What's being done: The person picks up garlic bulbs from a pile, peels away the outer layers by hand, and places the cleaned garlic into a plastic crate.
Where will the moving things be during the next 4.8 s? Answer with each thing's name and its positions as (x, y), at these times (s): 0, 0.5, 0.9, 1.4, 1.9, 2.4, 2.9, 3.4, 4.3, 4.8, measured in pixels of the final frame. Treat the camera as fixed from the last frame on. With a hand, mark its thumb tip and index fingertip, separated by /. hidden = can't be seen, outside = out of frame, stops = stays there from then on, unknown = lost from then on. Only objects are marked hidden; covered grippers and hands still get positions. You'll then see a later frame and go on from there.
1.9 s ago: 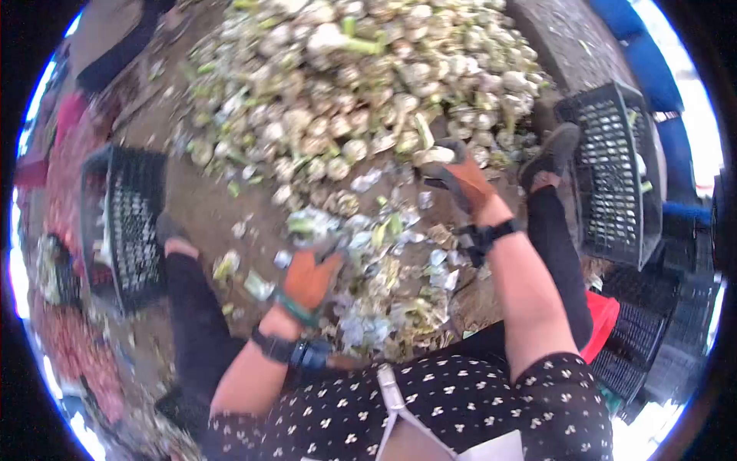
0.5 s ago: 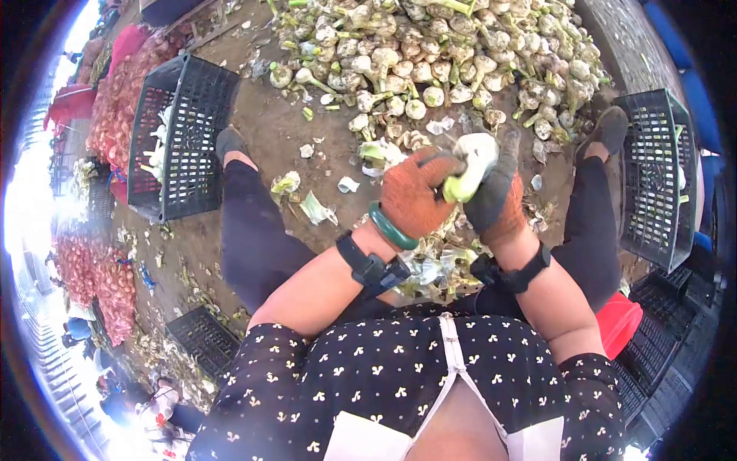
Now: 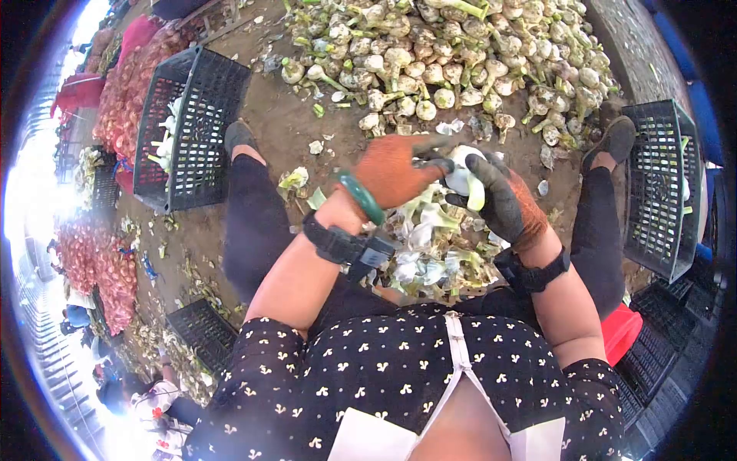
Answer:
garlic bulb with green stem: (464, 171) (451, 240) (454, 179) (469, 183) (528, 150) hidden hidden hidden hidden hidden
garlic bulb with pale stem: hidden hidden hidden hidden hidden hidden (532, 125) (468, 183) (470, 172) (473, 174)
small metal knife: hidden hidden hidden hidden hidden (450, 237) (455, 175) (449, 170) (435, 160) (432, 160)
left hand: (442, 174)/(441, 151) (440, 196)/(448, 174) (446, 204)/(457, 185) (454, 201)/(472, 196) (458, 175)/(457, 169) (455, 251)/(465, 244) (456, 184)/(458, 183) (451, 188)/(453, 178) (449, 175)/(451, 171) (449, 179)/(450, 176)
right hand: (481, 153)/(456, 159) (455, 257)/(447, 232) (474, 178)/(474, 169) (492, 176)/(485, 163) (542, 135)/(527, 135) (547, 103)/(548, 111) (530, 136)/(523, 126) (468, 203)/(465, 153) (459, 195)/(473, 148) (465, 197)/(475, 149)

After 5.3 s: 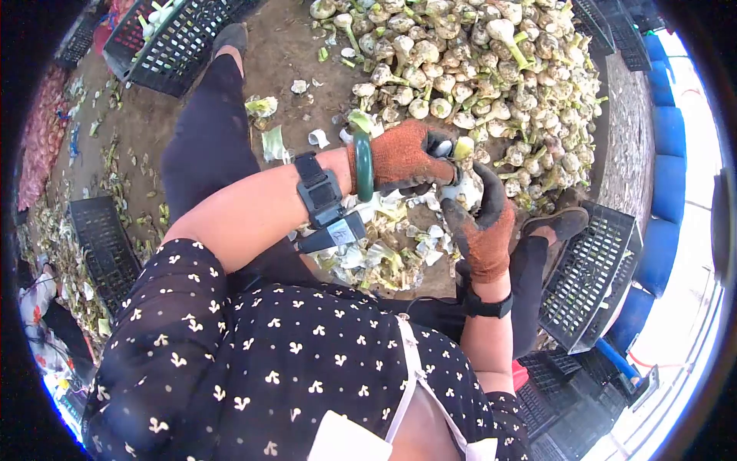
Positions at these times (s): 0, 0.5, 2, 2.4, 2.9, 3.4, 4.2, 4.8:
garlic bulb with pale stem: (465, 188) (479, 179) (474, 200) (456, 179) (427, 221) (433, 195) hidden hidden
small metal knife: (443, 149) (433, 152) hidden (435, 174) hidden hidden hidden hidden
left hand: (454, 177)/(454, 171) (436, 158)/(450, 151) (420, 127)/(418, 125) (430, 184)/(442, 159) (422, 159)/(429, 144) (428, 215)/(444, 185) (400, 247)/(401, 223) (404, 226)/(401, 222)
right hand: (448, 200)/(473, 164) (482, 195)/(487, 165) (487, 172)/(469, 167) (470, 182)/(452, 170) (426, 235)/(419, 204) (492, 178)/(497, 167) (592, 217)/(590, 211) (542, 186)/(537, 187)

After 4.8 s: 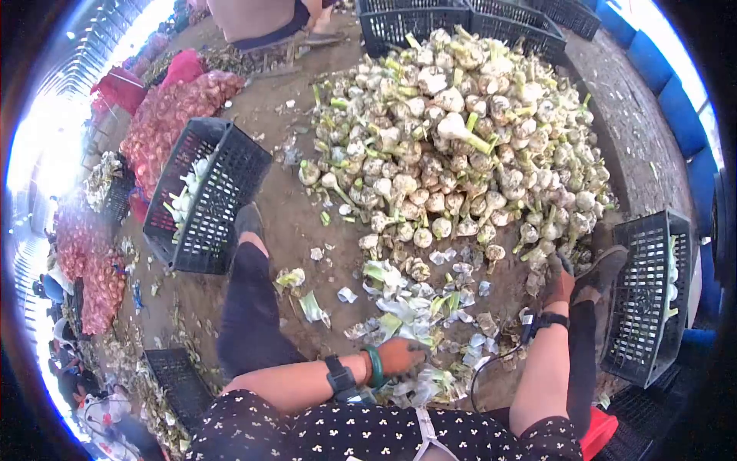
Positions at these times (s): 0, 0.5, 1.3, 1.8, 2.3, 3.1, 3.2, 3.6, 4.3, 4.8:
garlic bulb with green stem: hidden (537, 258) (438, 334) (440, 321) (456, 309) (439, 318) (436, 327) (430, 326) (537, 296) hidden
small metal knife: hidden (402, 346) (408, 317) hidden hidden hidden hidden hidden hidden hidden
left hand: (423, 357)/(424, 352) (407, 316)/(417, 310) (424, 336)/(431, 323) (420, 316)/(429, 300) (418, 323)/(436, 302) (415, 317)/(417, 295) (410, 316)/(416, 293) (420, 339)/(420, 302) (418, 344)/(422, 326) (409, 367)/(413, 365)
right hand: (556, 254)/(556, 254) (557, 247)/(546, 235) (428, 351)/(440, 317) (420, 344)/(436, 301) (452, 315)/(448, 292) (440, 324)/(432, 303) (434, 338)/(424, 317) (444, 320)/(432, 310) (556, 291)/(545, 280) (483, 255)/(499, 242)

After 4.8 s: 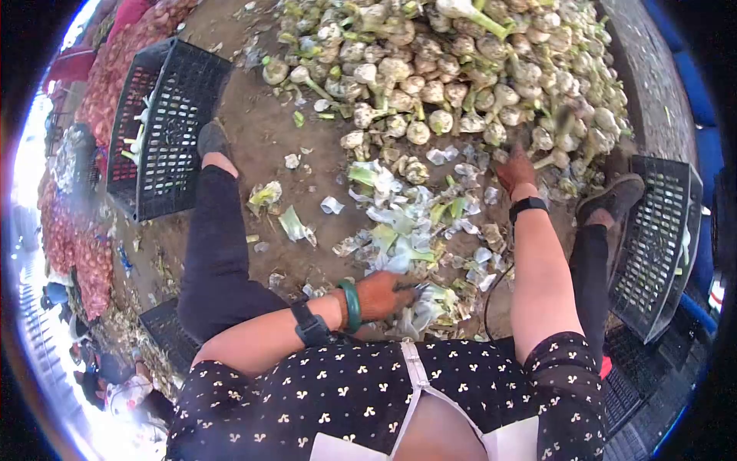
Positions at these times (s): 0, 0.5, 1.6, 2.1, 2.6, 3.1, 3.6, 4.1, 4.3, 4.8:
garlic bulb with green stem: (502, 157) (476, 199) (419, 204) (414, 201) (445, 236) (422, 293) (434, 219) (409, 233) (424, 250) (169, 141)
small metal knife: hidden (434, 231) hidden hidden hidden hidden hidden hidden hidden (218, 253)
left hand: (411, 300)/(415, 294) (434, 244)/(438, 228) (389, 236)/(397, 222) (416, 254)/(420, 245) (397, 249)/(398, 221) (408, 252)/(418, 232) (418, 275)/(427, 250) (394, 281)/(406, 258) (391, 296)/(407, 275) (230, 227)/(234, 201)
right hand: (491, 158)/(510, 146) (481, 232)/(471, 197) (444, 267)/(455, 225) (444, 244)/(440, 219) (472, 275)/(445, 241) (426, 338)/(413, 285) (493, 249)/(476, 223) (438, 286)/(437, 268) (450, 246)/(458, 234) (433, 237)/(438, 221)

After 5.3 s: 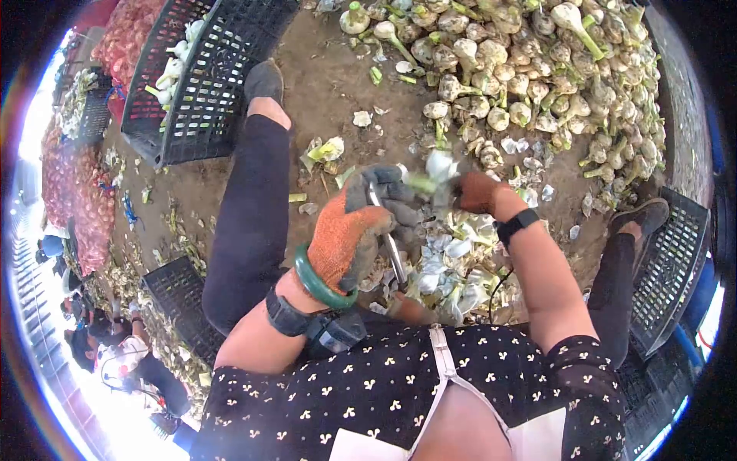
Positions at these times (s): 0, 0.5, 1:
garlic bulb with dirty skin: hidden (502, 167) (554, 242)
small metal knife: (386, 234) (399, 226) (527, 231)
left hand: (386, 213)/(397, 175) (403, 195)/(416, 196) (519, 245)/(528, 224)
right hand: (460, 200)/(450, 188) (501, 157)/(498, 152) (547, 258)/(561, 217)

